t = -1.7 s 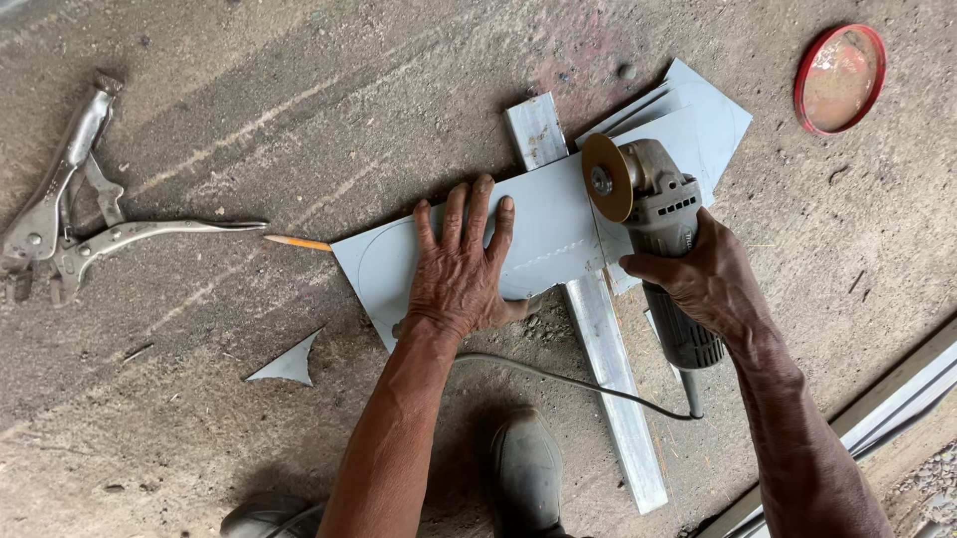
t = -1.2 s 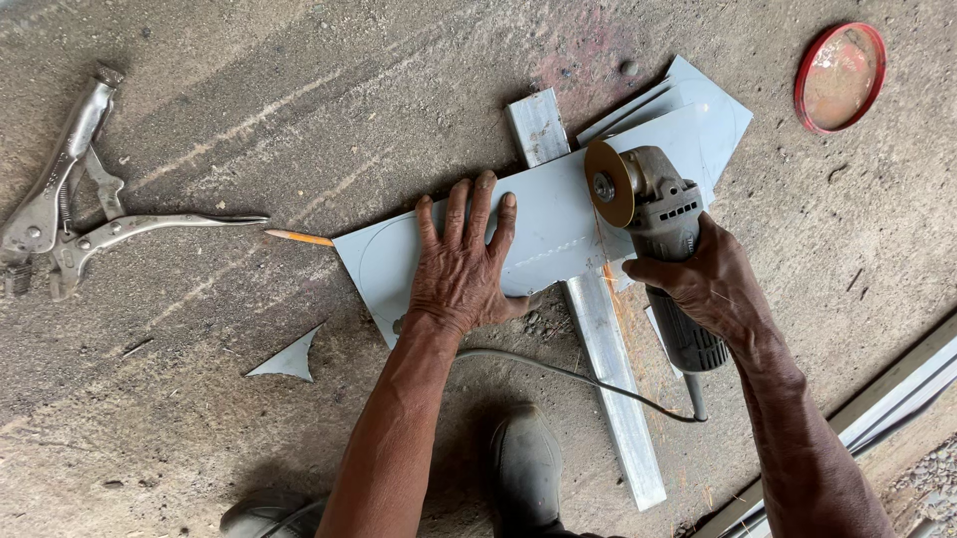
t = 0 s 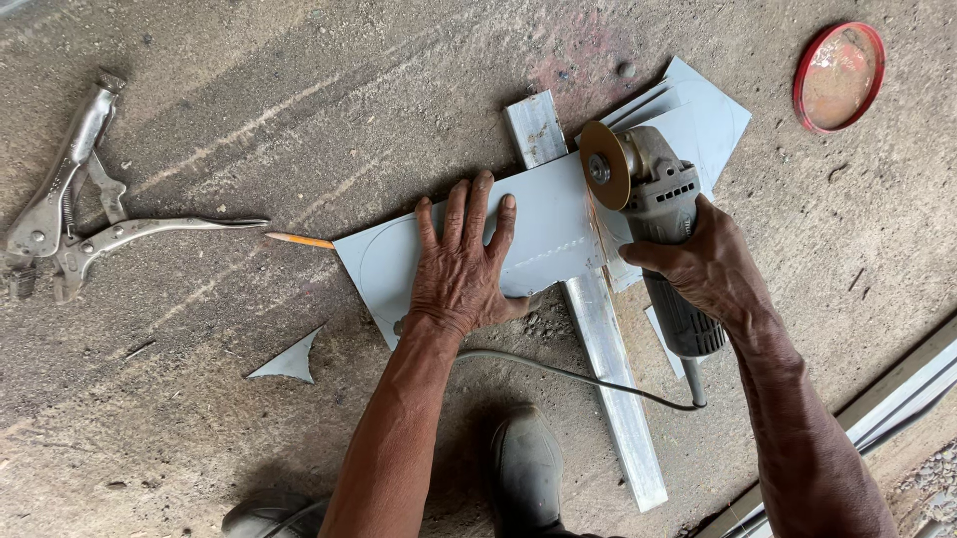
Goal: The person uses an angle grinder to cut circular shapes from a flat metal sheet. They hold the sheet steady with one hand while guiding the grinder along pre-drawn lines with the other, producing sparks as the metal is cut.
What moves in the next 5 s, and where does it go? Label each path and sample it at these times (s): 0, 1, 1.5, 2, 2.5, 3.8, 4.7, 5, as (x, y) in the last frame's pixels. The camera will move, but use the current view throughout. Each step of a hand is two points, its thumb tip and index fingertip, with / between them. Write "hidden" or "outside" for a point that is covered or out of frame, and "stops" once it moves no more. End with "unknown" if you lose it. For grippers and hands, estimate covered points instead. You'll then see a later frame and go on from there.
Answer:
angle grinder: (662, 227) (661, 228) (683, 249) (801, 300) (722, 306) (683, 324) (668, 342) (672, 345)
gray metal sheet with drawn circles: (522, 230) (521, 231) (514, 234) (570, 225) (570, 225) (585, 223) (606, 228) (604, 227)
left hand: (532, 304)/(506, 202) (533, 305)/(506, 203) (528, 302)/(499, 202) (593, 281)/(556, 170) (433, 244)/(393, 198) (486, 234)/(449, 236) (526, 186)/(486, 199) (530, 190)/(487, 210)
right hand: (626, 259)/(654, 215) (623, 261)/(649, 214) (651, 279)/(670, 253) (757, 317)/(768, 304) (685, 329)/(702, 295) (647, 345)/(663, 318) (637, 365)/(665, 322) (644, 370)/(671, 329)

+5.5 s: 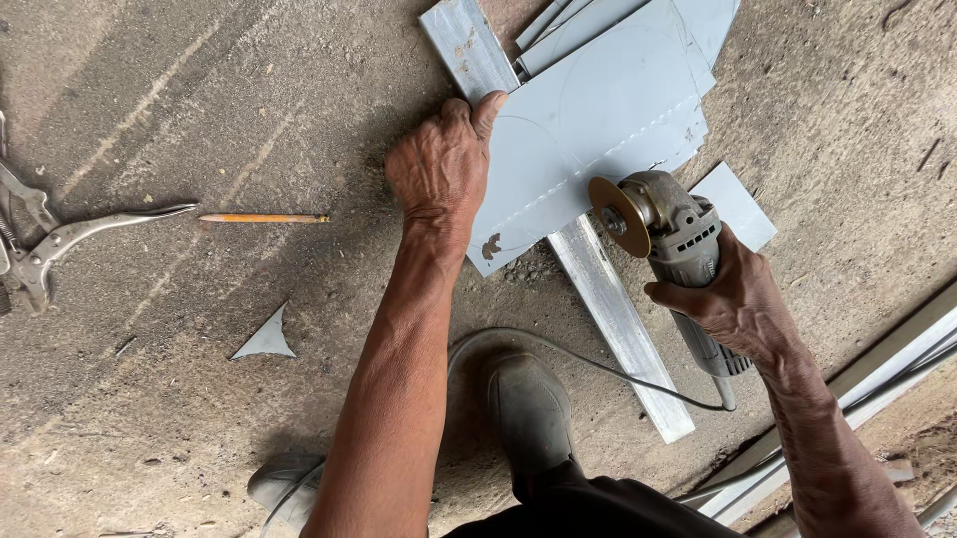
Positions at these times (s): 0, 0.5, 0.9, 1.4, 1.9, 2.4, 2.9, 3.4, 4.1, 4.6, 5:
angle grinder: (685, 266) (686, 263) (693, 262) (695, 267) (693, 259) (690, 252) (694, 256) (693, 253) (690, 243) (691, 248) (687, 232)
left hand: (494, 106)/(464, 140) (484, 98)/(459, 130) (486, 95)/(462, 130) (485, 90)/(463, 124) (486, 90)/(465, 128) stops
right hand: (653, 297)/(686, 251) (652, 291)/(684, 237) (658, 296)/(685, 233) (705, 267)/(694, 223) (661, 295)/(688, 230) (657, 288)/(684, 227) (662, 292)/(690, 229) (658, 291)/(691, 231) (659, 280)/(685, 231) (661, 288)/(678, 221) (654, 272)/(679, 223)

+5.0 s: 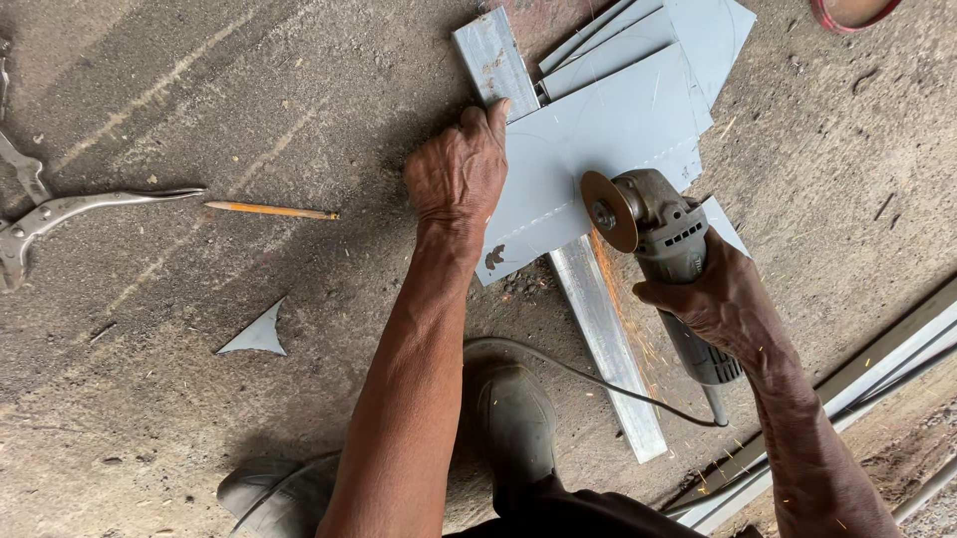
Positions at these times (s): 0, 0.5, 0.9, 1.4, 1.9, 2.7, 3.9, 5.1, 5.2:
angle grinder: (673, 262) (677, 268) (677, 262) (675, 257) (674, 251) (674, 251) (671, 244) stops
right hand: (641, 297)/(665, 252) (647, 298)/(677, 263) (646, 300)/(669, 258) (646, 293)/(672, 259) (644, 288)/(666, 240) (641, 291)/(669, 244) (640, 285)/(664, 239) (634, 274)/(665, 230) (634, 276)/(663, 226)

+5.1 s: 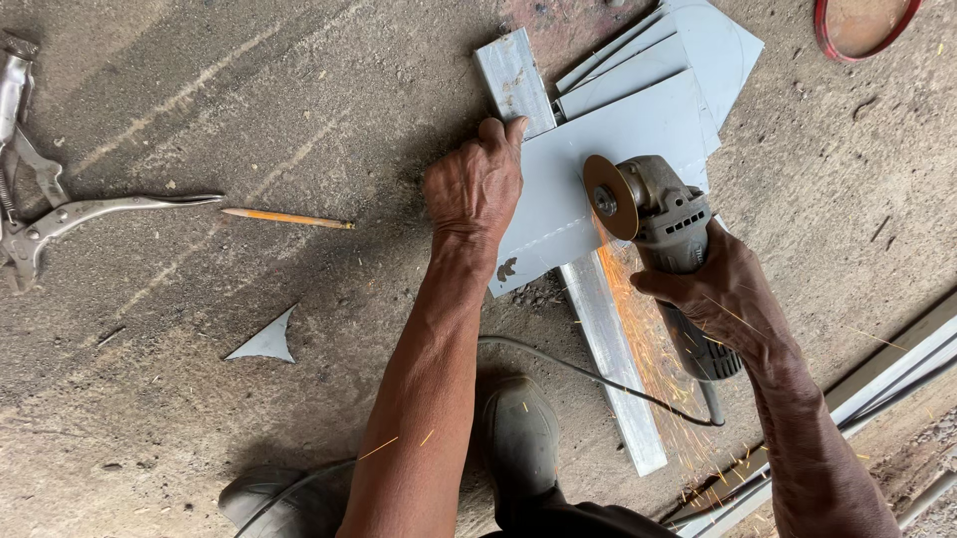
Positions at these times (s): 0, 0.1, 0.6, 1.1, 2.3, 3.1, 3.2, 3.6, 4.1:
angle grinder: (674, 251) (675, 252) (672, 250) (670, 245) (667, 235) (663, 230) (662, 224) (661, 235) (657, 223)
right hand: (640, 287)/(671, 243) (640, 288)/(668, 239) (640, 288)/(670, 239) (635, 283)/(665, 243) (631, 272)/(662, 230) (628, 267)/(662, 226) (628, 261)/(658, 224) (628, 269)/(655, 227) (623, 263)/(647, 213)

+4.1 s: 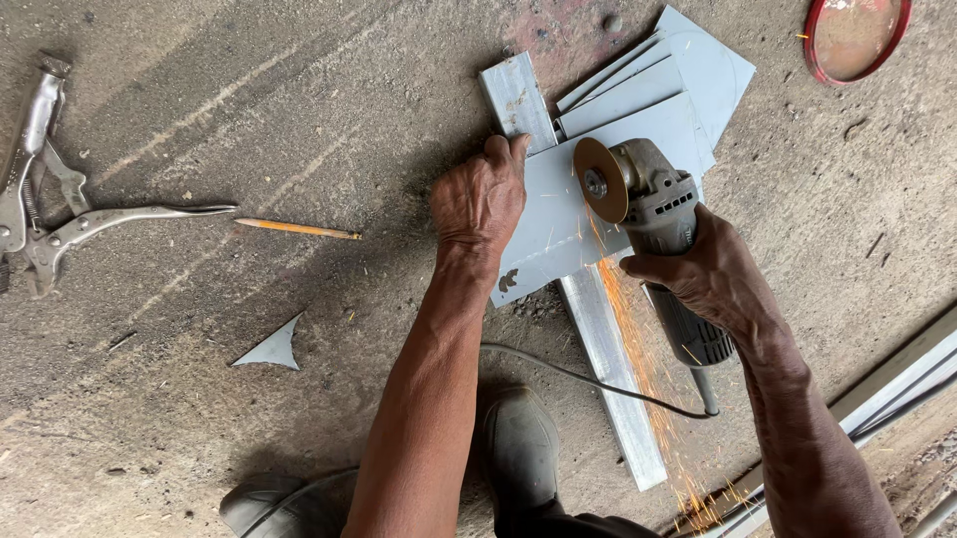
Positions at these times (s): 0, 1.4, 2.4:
angle grinder: (662, 235) (656, 230) (653, 213)
right hand: (629, 274)/(652, 225) (622, 268)/(649, 228) (618, 251)/(647, 206)

